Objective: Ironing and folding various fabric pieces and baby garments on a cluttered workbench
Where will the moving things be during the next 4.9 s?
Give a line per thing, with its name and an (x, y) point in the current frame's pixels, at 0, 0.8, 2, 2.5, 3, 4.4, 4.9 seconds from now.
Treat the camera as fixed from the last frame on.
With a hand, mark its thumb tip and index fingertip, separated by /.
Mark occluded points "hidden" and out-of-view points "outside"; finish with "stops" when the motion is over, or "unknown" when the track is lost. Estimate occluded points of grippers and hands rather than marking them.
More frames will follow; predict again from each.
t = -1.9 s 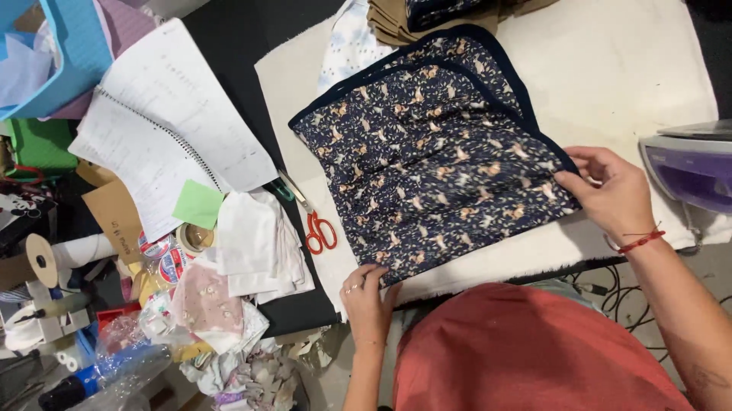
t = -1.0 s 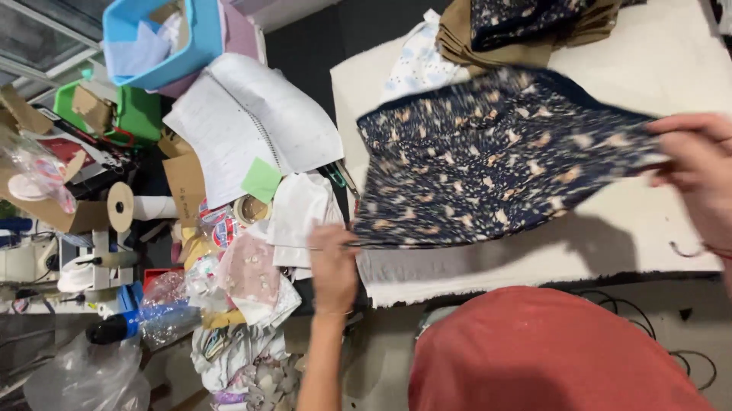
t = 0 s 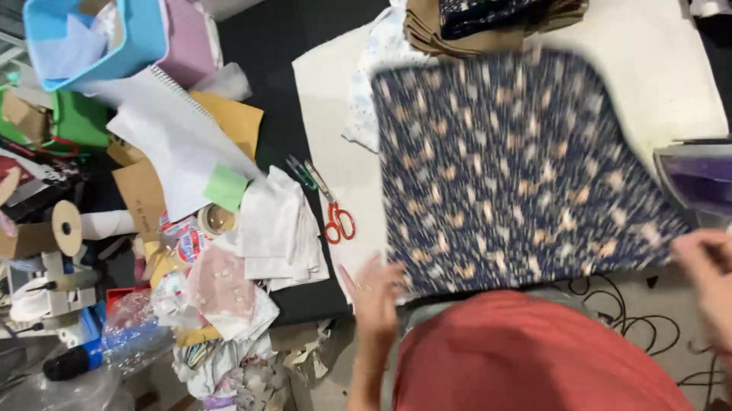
navy animal-print cloth: (509, 177) (504, 178) (483, 175) (485, 184) (496, 185) (486, 101) (499, 156)
purple and white iron: (698, 180) (677, 188) (443, 198) (422, 157) (560, 156) (688, 145) (688, 145)
left hand: (384, 288)/(405, 274) (443, 150)/(427, 117) (402, 294)/(410, 309) (405, 296)/(410, 316) (409, 295)/(413, 310) (322, 38)/outside (378, 280)/(400, 264)
right hand: (678, 241)/(682, 240) (662, 224)/(680, 218) (458, 213)/(474, 203) (432, 162)/(457, 148) (563, 157)/(595, 147) unknown

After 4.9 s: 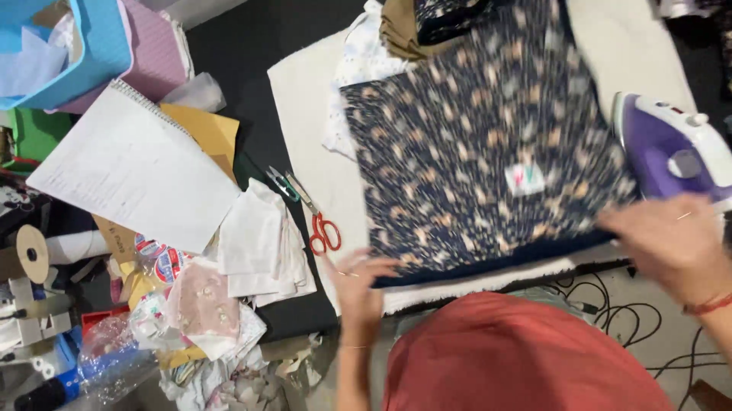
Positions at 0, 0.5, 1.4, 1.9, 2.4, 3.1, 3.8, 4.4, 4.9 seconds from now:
navy animal-print cloth: (486, 160) (473, 164) (461, 170) (454, 158) (461, 186) (465, 162) (471, 149) (476, 140) (465, 157)
purple and white iron: (675, 148) (660, 159) (502, 126) (453, 171) (396, 167) (482, 86) (523, 51) (411, 57) (497, 35)
white cloud-print baby onesie: (360, 63) (360, 63) (360, 63) (360, 63) (360, 63) (360, 63) (360, 63) (345, 54) (343, 66)
left hand: (369, 293)/(392, 276) (391, 262)/(381, 256) (391, 264)/(387, 267) (390, 268)/(383, 282) (379, 273)/(379, 281) (385, 273)/(385, 280) (391, 167)/(371, 168) (341, 102)/(335, 96) (335, 104)/(332, 101)
right hand: (616, 221)/(603, 219) (670, 142)/(662, 143) (536, 109)/(542, 82) (516, 177)/(506, 142) (453, 169)/(442, 137) (499, 83)/(511, 57) (543, 89)/(552, 75) (438, 107)/(447, 89) (521, 81)/(535, 61)

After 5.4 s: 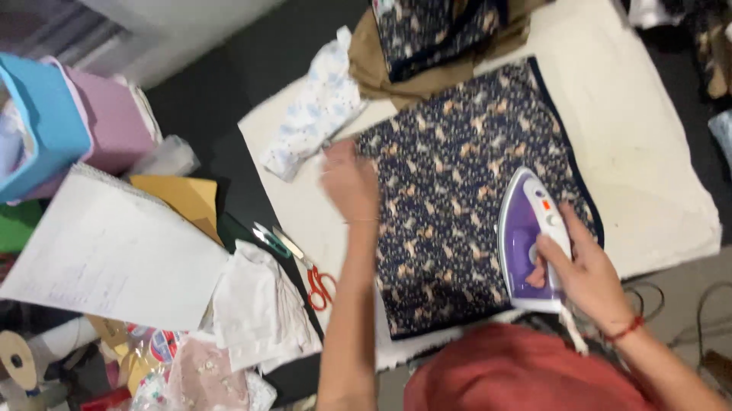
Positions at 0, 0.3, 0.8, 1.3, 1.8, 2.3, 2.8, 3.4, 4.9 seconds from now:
navy animal-print cloth: (469, 200) (469, 200) (469, 200) (469, 200) (470, 200) (464, 206) (468, 193) (447, 197) (484, 266)
purple and white iron: (532, 242) (540, 245) (530, 138) (561, 230) (462, 204) (393, 187) (476, 282) (698, 74) hidden
left hand: (374, 157)/(360, 141) (523, 77)/(511, 66) (504, 63)/(511, 68) (430, 181)/(436, 155) (394, 322)/(384, 314) (390, 342)/(397, 352) (391, 336)/(397, 346) (579, 164)/(571, 150) (268, 402)/(293, 394)
right hand: (541, 241)/(564, 206) (552, 255)/(574, 214) (549, 125)/(554, 105) (571, 232)/(582, 197) (456, 213)/(447, 174) (376, 201)/(362, 177) (484, 309)/(451, 282) (682, 124)/outside unknown

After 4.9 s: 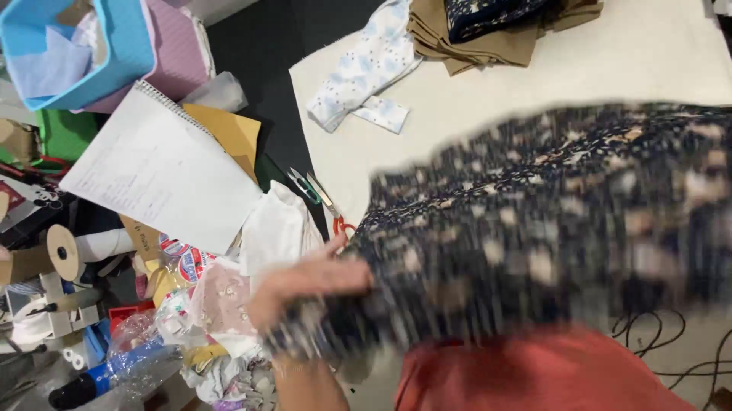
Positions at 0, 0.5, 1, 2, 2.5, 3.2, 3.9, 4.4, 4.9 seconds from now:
navy animal-print cloth: (526, 223) (505, 233) (483, 194) (541, 177) (537, 187) outside outside outside hidden
white cloud-print baby onesie: (364, 69) (364, 69) (364, 69) (364, 69) (364, 69) (369, 71) (450, 210) (479, 230) (475, 207)
left hand: (309, 292)/(328, 296) (400, 313)/(401, 307) (392, 262)/(373, 250) (565, 227)/(559, 194) (542, 244)/(534, 205) (322, 102)/(321, 95) (358, 204)/(371, 174) (419, 319)/(412, 307) (412, 189)/(399, 171)

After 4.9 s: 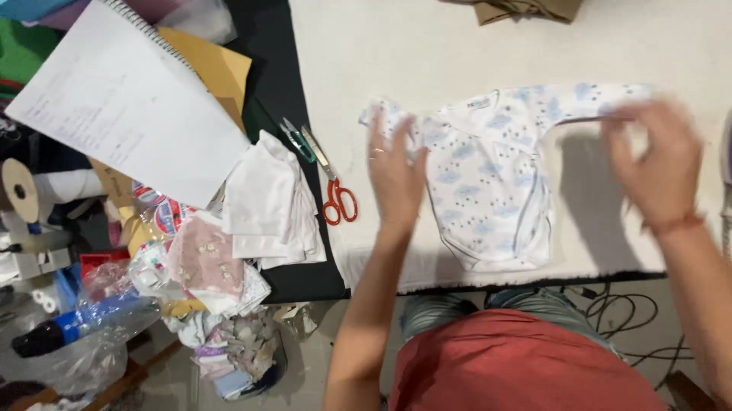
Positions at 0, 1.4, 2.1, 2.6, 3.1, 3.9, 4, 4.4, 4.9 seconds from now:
white cloud-print baby onesie: (489, 177) (486, 176) (477, 180) (477, 186) (482, 186) (474, 211) (474, 216) (481, 215) (482, 213)
left hand: (428, 149)/(416, 126) (399, 271)/(409, 266) (468, 234)/(484, 226) (478, 291)/(475, 247) (451, 154)/(427, 151) (409, 265)/(436, 255) (397, 229)/(423, 215) (409, 184)/(425, 176) (416, 191)/(437, 175)
right hand: (596, 131)/(591, 122) (698, 250)/(667, 207) (520, 261)/(502, 265) (519, 279)/(502, 242) (495, 152)/(508, 146) (546, 248)/(516, 247) (518, 215)/(498, 215) (520, 173)/(518, 168) (533, 164)/(506, 164)

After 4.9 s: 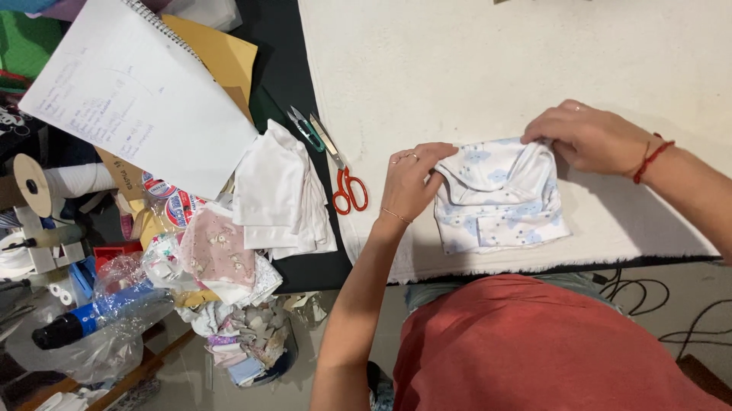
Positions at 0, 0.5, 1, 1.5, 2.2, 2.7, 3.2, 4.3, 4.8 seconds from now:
purple and white iron: hidden hidden hidden hidden hidden outside (644, 164) (477, 178) (510, 73)
white cloud-print baby onesie: (499, 194) (504, 194) (495, 187) (503, 159) stops
left hand: (431, 172)/(454, 155) (434, 185)/(464, 154) (450, 243)/(466, 233) (433, 160)/(431, 165) (486, 164)/(466, 127) (391, 203)/(397, 179) (370, 235)/(375, 219) (369, 224)/(376, 207) (410, 209)/(406, 190)
right hand: (554, 141)/(526, 142) (561, 147)/(538, 140) (576, 230)/(536, 214) (553, 132)/(558, 139) (520, 147)/(517, 111) outside (622, 174)/(642, 157) (490, 190)/(508, 162) (522, 87)/(557, 61)

